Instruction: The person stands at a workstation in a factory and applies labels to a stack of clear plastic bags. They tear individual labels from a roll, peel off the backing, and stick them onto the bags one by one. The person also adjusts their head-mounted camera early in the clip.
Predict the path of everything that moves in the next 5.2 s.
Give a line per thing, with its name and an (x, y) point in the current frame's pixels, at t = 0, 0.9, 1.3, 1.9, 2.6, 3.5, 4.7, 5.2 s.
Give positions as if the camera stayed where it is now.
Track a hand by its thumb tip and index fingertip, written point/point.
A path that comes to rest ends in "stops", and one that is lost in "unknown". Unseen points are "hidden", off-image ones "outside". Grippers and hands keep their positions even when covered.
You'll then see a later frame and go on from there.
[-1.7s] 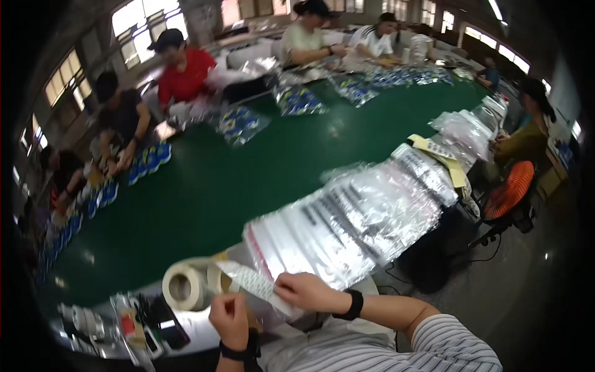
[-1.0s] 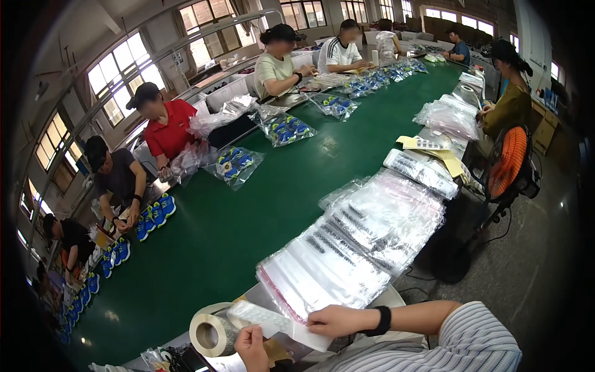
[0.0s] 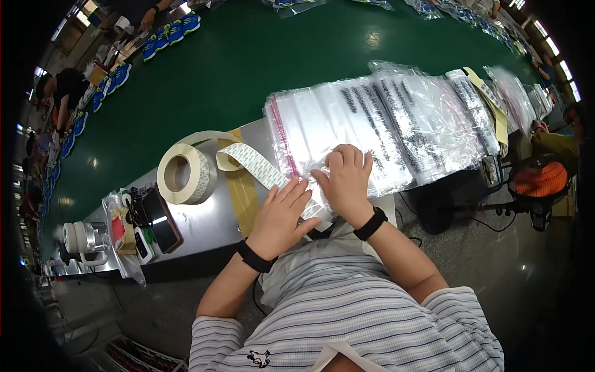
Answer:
clear plastic bag: (337, 141) (339, 144) (400, 134) (427, 120) (427, 120) (427, 120) (427, 120) hidden
clear plastic bag: hidden hidden (334, 147) (334, 147) (334, 147) (334, 147) (336, 142) (430, 119)
small white label: (323, 224) (348, 150) hidden hidden hidden hidden hidden hidden
small white label: hidden hidden hidden hidden (295, 209) hidden (350, 155) (445, 126)
left hand: (314, 222)/(308, 193) (344, 136)/(352, 136) (261, 212)/(297, 221) (292, 225)/(300, 228) (287, 210)/(289, 206) (326, 232)/(315, 203) (347, 141)/(353, 146) (237, 234)/(263, 237)
right hand: (319, 170)/(332, 163) (370, 166)/(369, 149) (425, 136)/(417, 132) (322, 236)/(316, 231) (307, 220)/(312, 219) (325, 174)/(337, 171) (370, 154)/(368, 147) (468, 147)/(464, 144)

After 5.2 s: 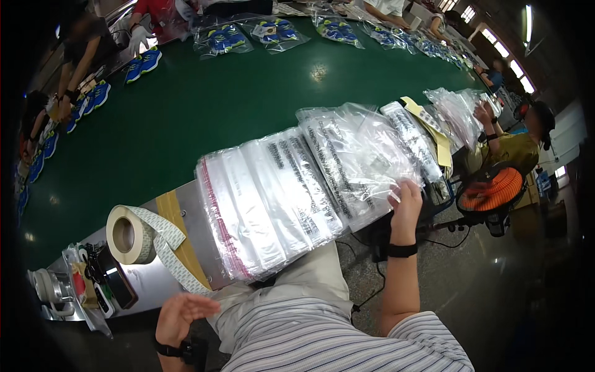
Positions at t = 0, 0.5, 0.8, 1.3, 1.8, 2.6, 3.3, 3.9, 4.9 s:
clear plastic bag: (270, 205) (270, 205) (270, 205) (270, 205) (270, 205) (262, 201) (362, 162) stops
small white label: hidden hidden (229, 276) (206, 269) (266, 277) (264, 207) (379, 165) hidden hidden
small white label: hidden hidden hidden hidden hidden hidden hidden (221, 283) (263, 280)
left hand: (181, 294)/(206, 295) (222, 289)/(231, 287) (218, 274)/(216, 276) (193, 270)/(197, 273) (256, 276)/(246, 250) (256, 195)/(268, 201) (191, 296)/(207, 300) (215, 290)/(208, 281) (257, 281)/(244, 250)
right hand: (404, 182)/(401, 179) (331, 214)/(333, 197) (240, 278)/(238, 275) (220, 277)/(228, 273) (268, 224)/(272, 221) (295, 209)/(296, 209) (410, 184)/(412, 185) (238, 286)/(237, 286) (269, 226)/(277, 223)

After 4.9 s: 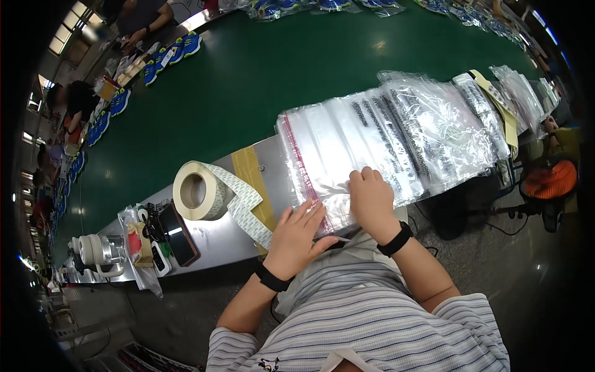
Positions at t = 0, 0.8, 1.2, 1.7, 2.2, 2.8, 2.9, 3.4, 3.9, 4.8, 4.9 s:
clear plastic bag: (346, 156) (346, 159) (346, 155) (424, 123) (436, 131) (436, 131) (436, 131) (436, 131) (436, 131) hidden hidden
clear plastic bag: hidden hidden hidden (345, 160) (345, 160) (345, 160) (345, 160) (345, 160) (348, 156) (438, 130) (437, 130)
small white label: (340, 239) (331, 198) (361, 168) hidden hidden hidden hidden hidden hidden hidden hidden
small white label: hidden hidden hidden hidden hidden (292, 235) (294, 240) (316, 204) (337, 168) hidden hidden
left hand: (334, 240)/(323, 207) (325, 202)/(324, 194) (358, 158)/(366, 157) (323, 168)/(336, 165) (284, 254)/(286, 254) (295, 246)/(286, 232) (298, 243)/(291, 229) (331, 236)/(319, 208) (324, 167)/(342, 168) (338, 174)/(332, 158) (380, 213)/(379, 185)
right hand: (349, 185)/(358, 182) (373, 166)/(377, 171) (380, 170)/(377, 169) (460, 139)/(449, 143) (407, 183)/(401, 181) (302, 237)/(304, 231) (298, 236)/(302, 232) (329, 191)/(347, 184) (367, 176)/(369, 179) (487, 151)/(480, 145) (494, 165)/(489, 156)

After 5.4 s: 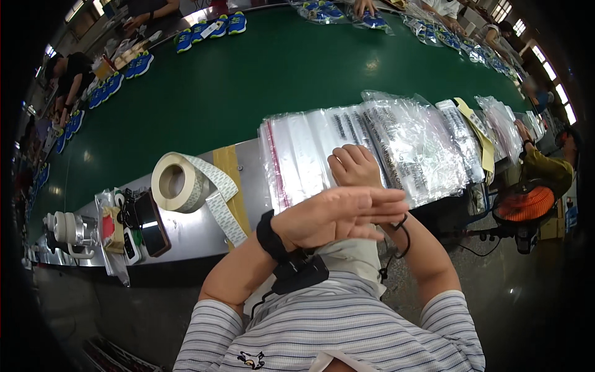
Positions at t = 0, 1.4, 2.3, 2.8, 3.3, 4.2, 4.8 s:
clear plastic bag: (318, 158) (318, 158) (322, 166) (323, 164) (424, 152) (414, 148) (414, 148)
small white label: hidden (258, 221) (308, 150) hidden hidden hidden hidden
left hand: (359, 192)/(381, 197) (247, 219)/(250, 217) (292, 149)/(318, 156) (291, 149)/(308, 157) (296, 193)/(283, 170) (342, 246)/(368, 234) (251, 227)/(240, 214)
right hand: (336, 165)/(337, 158) (278, 228)/(279, 230) (332, 176)/(334, 178) (323, 197)/(326, 186) (468, 181)/(471, 176) (389, 137)/(382, 144) (274, 227)/(273, 225)

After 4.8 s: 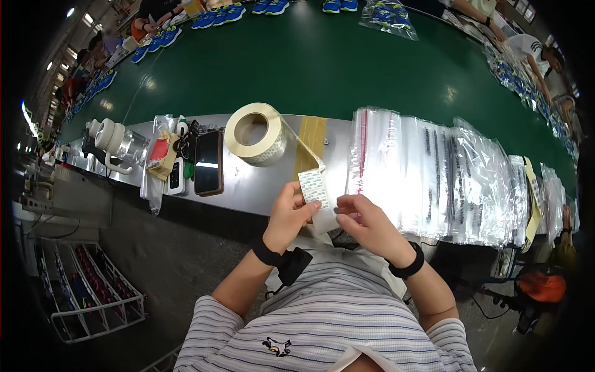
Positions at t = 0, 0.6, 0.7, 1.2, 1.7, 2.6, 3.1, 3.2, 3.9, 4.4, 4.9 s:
clear plastic bag: (409, 175) (409, 175) (409, 175) (409, 175) (416, 170) (393, 174) (390, 173) (395, 171) (485, 173) (476, 189) (476, 189)
small white label: (315, 197) (306, 198) (304, 198) (369, 238) (368, 231) (366, 219) (393, 179) (407, 180) (489, 187) hidden hidden
left hand: (318, 203)/(309, 186) (310, 208)/(309, 198) (295, 194)/(296, 191) (363, 234)/(361, 206) (381, 214)/(384, 184) (363, 219)/(360, 190) (399, 168)/(400, 171) (409, 164)/(411, 172) (378, 170)/(375, 164) (435, 255)/(438, 236) (362, 228)/(369, 209)
right hand: (343, 211)/(341, 209) (318, 204)/(318, 200) (320, 200)/(324, 197) (375, 191)/(392, 183) (386, 204)/(374, 197) (438, 184)/(434, 191) (433, 186)/(431, 186) (408, 196)/(415, 186) (507, 225)/(507, 220) (457, 170)/(460, 161) (437, 174)/(438, 170)

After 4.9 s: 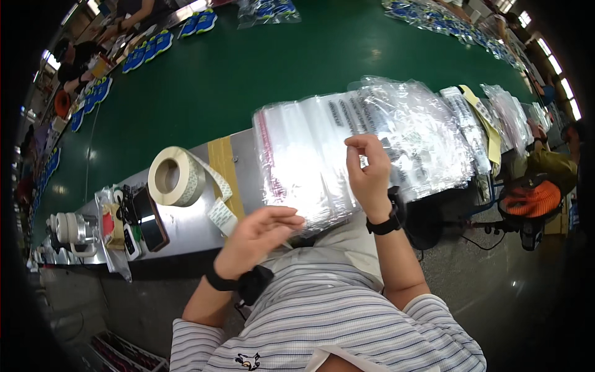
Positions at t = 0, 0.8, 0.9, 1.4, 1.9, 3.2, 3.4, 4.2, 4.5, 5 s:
clear plastic bag: (311, 163) (311, 163) (311, 163) (311, 163) (311, 163) (315, 157) (311, 153) (419, 136) stops
small white label: hidden (224, 212) (230, 213) (245, 216) (264, 219) hidden hidden hidden hidden hidden
left hand: (289, 231)/(293, 209) (243, 232)/(238, 219) (249, 232)/(248, 221) (240, 226)/(237, 219) (260, 226)/(256, 201) (251, 171)/(289, 163) (298, 158)/(308, 152) (231, 207)/(217, 191) (212, 210)/(189, 199) (252, 211)/(238, 197)
right hand: (351, 146)/(349, 142) (257, 217)/(261, 214) (251, 218)/(256, 220) (244, 227)/(247, 224) (304, 193)/(320, 189) (323, 198)/(327, 181) (344, 163)/(335, 170) (308, 201)/(308, 187) (261, 233)/(267, 218) (260, 218)/(262, 207)

